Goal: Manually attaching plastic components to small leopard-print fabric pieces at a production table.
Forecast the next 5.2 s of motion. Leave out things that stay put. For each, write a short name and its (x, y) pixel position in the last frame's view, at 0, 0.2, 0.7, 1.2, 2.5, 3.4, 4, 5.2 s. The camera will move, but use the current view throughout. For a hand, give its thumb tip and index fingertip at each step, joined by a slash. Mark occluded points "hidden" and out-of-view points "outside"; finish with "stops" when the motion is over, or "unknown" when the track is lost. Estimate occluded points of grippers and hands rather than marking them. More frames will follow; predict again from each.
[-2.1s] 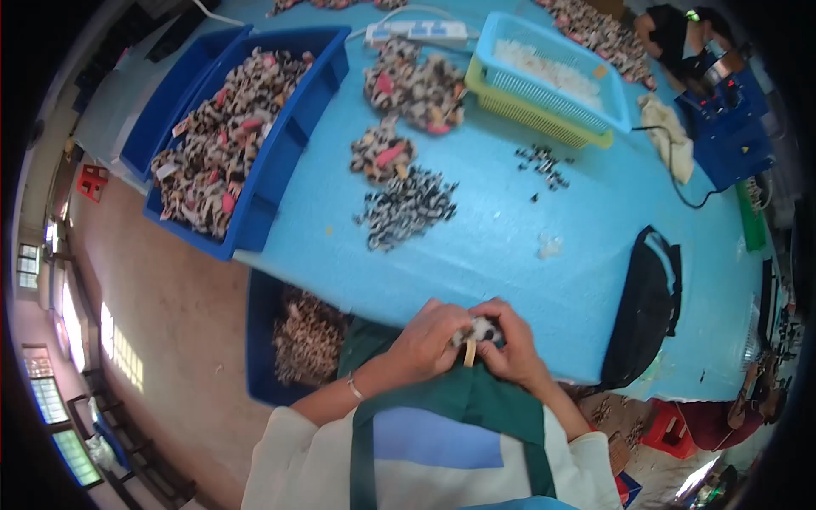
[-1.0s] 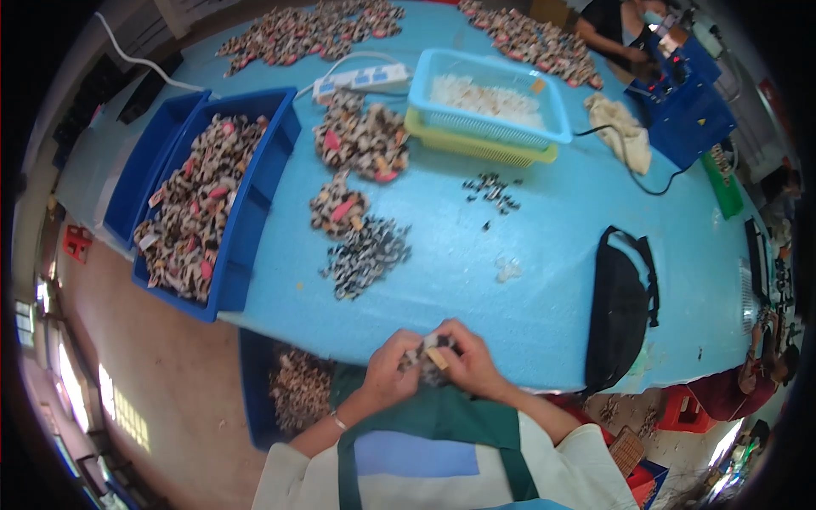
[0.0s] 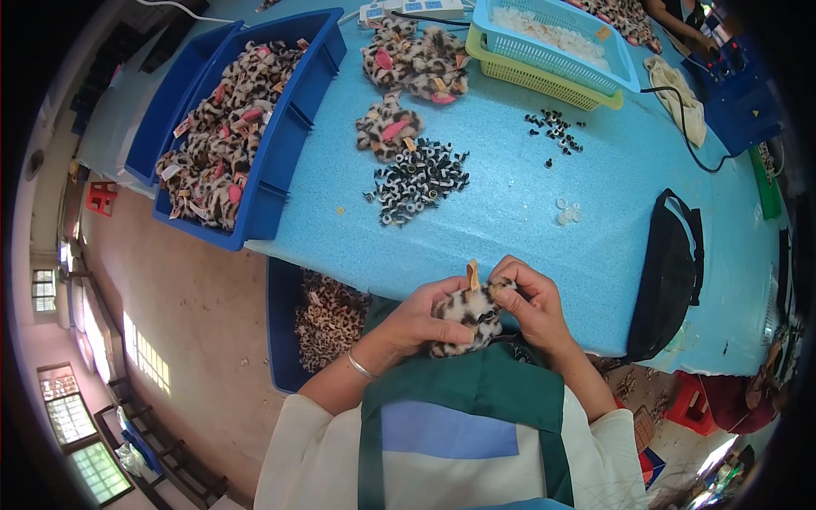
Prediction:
leopard-print plush fabric piece: (469, 317) (475, 314) (468, 308) (455, 297) (467, 321) (489, 330) (482, 335) (499, 315)
black plastic toy eye: hidden hidden hidden (470, 186) (484, 306) hidden hidden hidden
left hand: (469, 331)/(483, 294) (461, 312)/(480, 288) (462, 309)/(469, 281) (449, 284)/(456, 264) (473, 315)/(479, 288) (466, 321)/(475, 312) (475, 330)/(478, 321) (469, 309)/(490, 300)
right hand: (494, 295)/(492, 296) (506, 283)/(499, 288) (481, 286)/(487, 295) (480, 195)/(478, 182) (489, 306)/(486, 294) (492, 334)/(496, 315) (501, 340)/(499, 337) (579, 225)/(584, 217)

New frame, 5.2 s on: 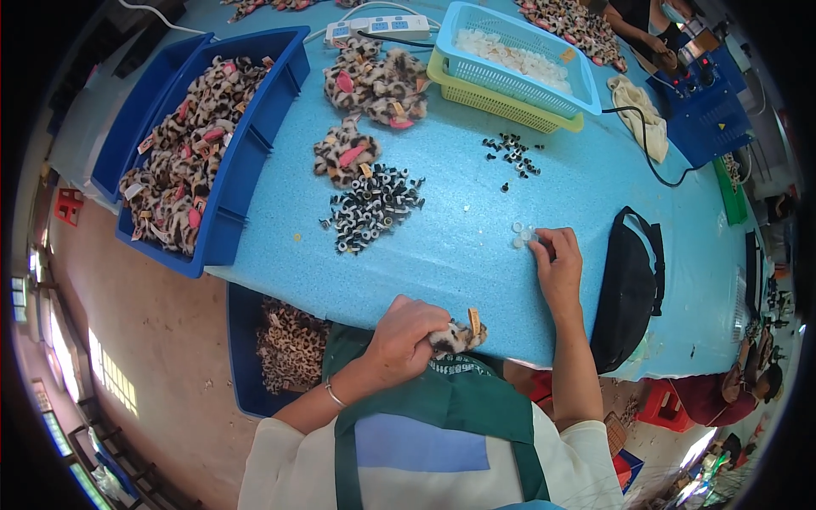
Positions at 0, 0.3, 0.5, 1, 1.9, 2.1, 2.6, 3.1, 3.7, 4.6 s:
leopard-print plush fabric piece: (456, 337) (462, 341) (458, 344) (455, 342) (450, 335) (452, 338) (426, 335) (407, 291) (412, 307) (290, 326)
black plastic toy eye: hidden hidden hidden hidden hidden hidden (422, 336) (411, 315) (415, 306) hidden
small white plastic washer: (530, 241) (507, 272) (453, 329) hidden hidden hidden hidden hidden hidden hidden
left hand: (427, 332)/(446, 322) (430, 337)/(449, 334) (430, 339)/(447, 335) (425, 333)/(437, 325) (423, 327)/(431, 325) (417, 330)/(422, 331) (399, 327)/(414, 302) (394, 308)/(399, 279) (399, 303)/(412, 295) (296, 337)/(285, 319)
right hand: (535, 244)/(540, 236) (510, 275)/(513, 265) (460, 316)/(458, 307) (457, 352)/(445, 324) (449, 328)/(450, 317) (457, 337)/(444, 322) (428, 293)/(427, 286) (419, 327)/(430, 316) (419, 331)/(413, 318) (385, 156)/(384, 141)

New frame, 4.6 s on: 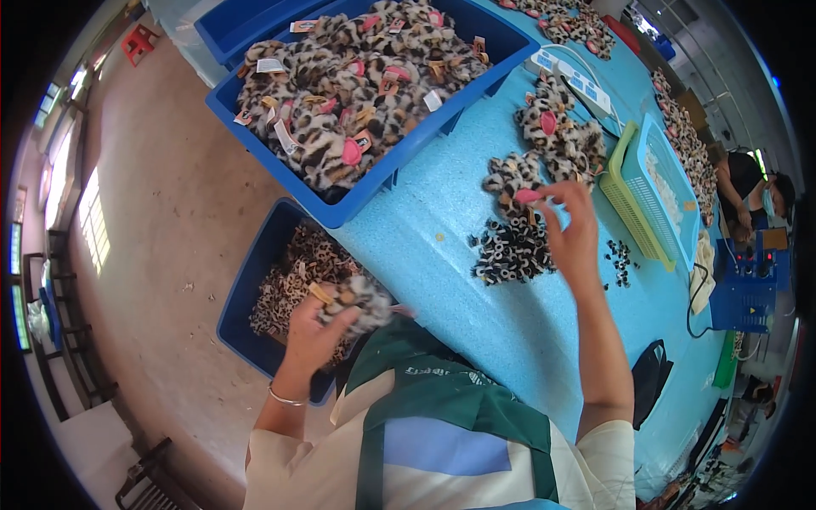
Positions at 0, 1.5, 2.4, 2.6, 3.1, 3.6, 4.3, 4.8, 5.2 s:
leopard-print plush fabric piece: (515, 182) (510, 344) (495, 356) (488, 343) (475, 358) (488, 336) (462, 323) (465, 354) (485, 339)
left hand: (358, 318)/(352, 294) (497, 350)/(500, 317) (476, 364)/(469, 366) (473, 363)/(471, 363) (462, 371)/(452, 332) (469, 354)/(462, 350) (461, 353)/(455, 348) (454, 344)/(450, 338) (472, 365)/(478, 335)
right hand: (537, 206)/(543, 193) (525, 332)/(524, 332) (486, 356)/(484, 339) (474, 344)/(484, 331) (479, 358)/(483, 345) (481, 348)/(482, 333) (463, 333)/(476, 321) (454, 354)/(466, 339) (487, 331)/(475, 326)

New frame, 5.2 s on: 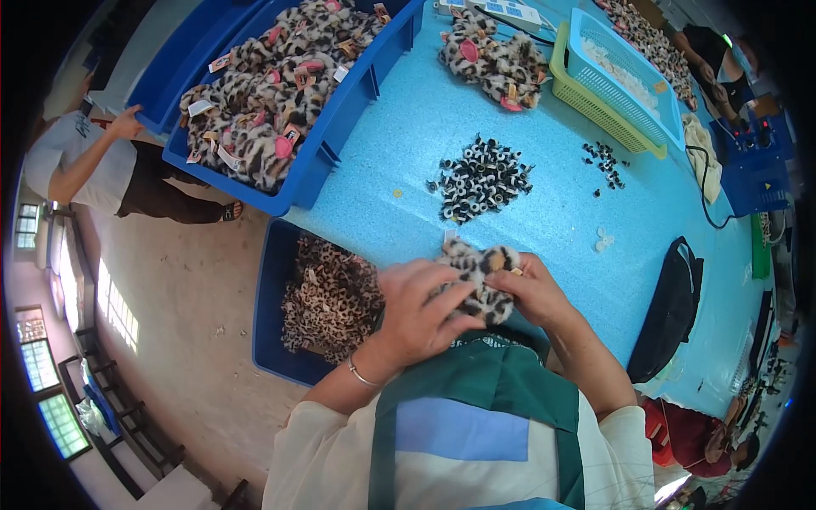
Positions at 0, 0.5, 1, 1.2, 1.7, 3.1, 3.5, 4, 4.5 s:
leopard-print plush fabric piece: (478, 280) (476, 313) (461, 303) (457, 300) (455, 294) (492, 342) (490, 331) (498, 319) (495, 314)
black plastic toy eye: hidden hidden hidden (472, 218) (503, 253) hidden hidden hidden hidden
left hand: (475, 312)/(468, 278) (480, 324)/(480, 302) (461, 301)/(458, 290) (458, 297)/(453, 287) (448, 275)/(451, 262) (501, 339)/(508, 324) (486, 327)/(494, 316) (500, 325)/(486, 310) (492, 313)/(486, 289)
right hand: (486, 274)/(474, 273) (497, 300)/(497, 297) (465, 227)/(477, 223) (476, 227)/(479, 217) (502, 267)/(504, 251) (517, 338)/(518, 331) (507, 326)/(515, 320) (507, 314)/(513, 301) (519, 293)/(518, 277)

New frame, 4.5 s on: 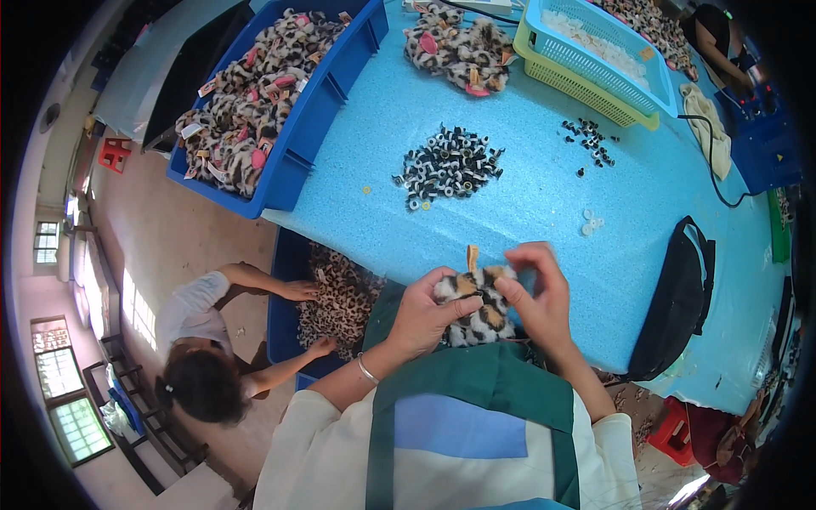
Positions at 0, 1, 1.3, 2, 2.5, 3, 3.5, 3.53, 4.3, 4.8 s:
leopard-print plush fabric piece: (477, 305) (473, 299) (481, 298) (480, 308) (473, 318) (482, 314) (470, 314) (471, 312) (467, 306) (455, 310)
left hand: (475, 304)/(470, 280) (475, 299)/(468, 278) (473, 298)/(474, 275) (466, 314)/(488, 310) (463, 310)/(478, 300) (470, 309)/(472, 300) (469, 302)/(462, 300) (469, 302)/(461, 298) (473, 309)/(463, 289) (458, 318)/(457, 293)
right hand: (498, 283)/(498, 267) (495, 304)/(497, 284) (548, 278)/(549, 267) (509, 273)/(508, 263) (483, 317)/(478, 291) (489, 305)/(486, 289) (480, 299)/(481, 288) (480, 298)/(481, 286) (494, 288)/(489, 294) (470, 262)/(471, 262)

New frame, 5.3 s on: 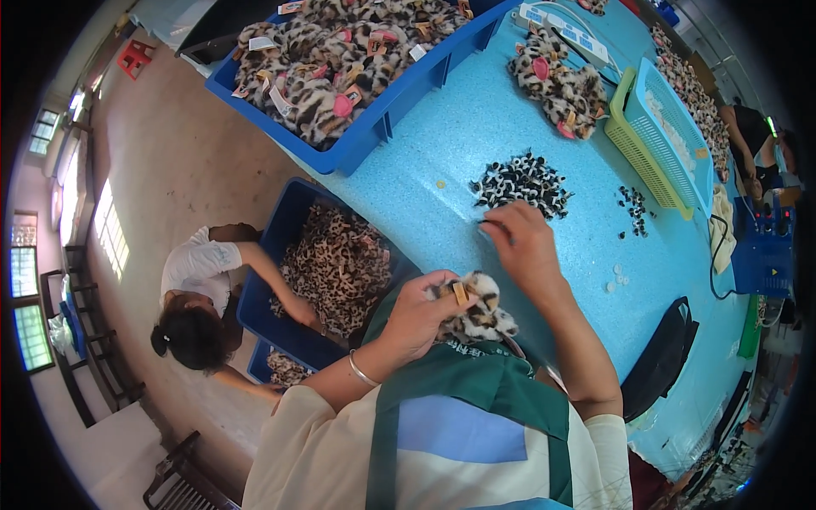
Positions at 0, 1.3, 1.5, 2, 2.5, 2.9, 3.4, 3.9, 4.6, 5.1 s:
leopard-print plush fabric piece: (472, 310) (500, 345) (498, 338) (500, 352) (502, 354) (494, 338) (497, 335) (501, 341) stops
small white plastic washer: (611, 287) (611, 287) (611, 287) (611, 287) (611, 287) (611, 287) (611, 287) (600, 283) (520, 316) hidden
left hand: (475, 297)/(472, 286) (495, 349)/(515, 332) (491, 344)/(509, 327) (498, 350)/(503, 343) (496, 355)/(506, 344) (482, 339)/(495, 323) (487, 327)/(508, 318) (493, 337)/(513, 330) (494, 336)/(515, 331) (497, 332)/(512, 316)
right hand: (493, 233)/(494, 226) (513, 338)/(522, 337) (511, 336)/(520, 334) (504, 345)/(513, 337) (508, 343)/(515, 336) (519, 338)/(524, 326) (561, 318)/(566, 312) (601, 292)/(606, 283) (520, 323)/(520, 309) (510, 340)/(518, 311)

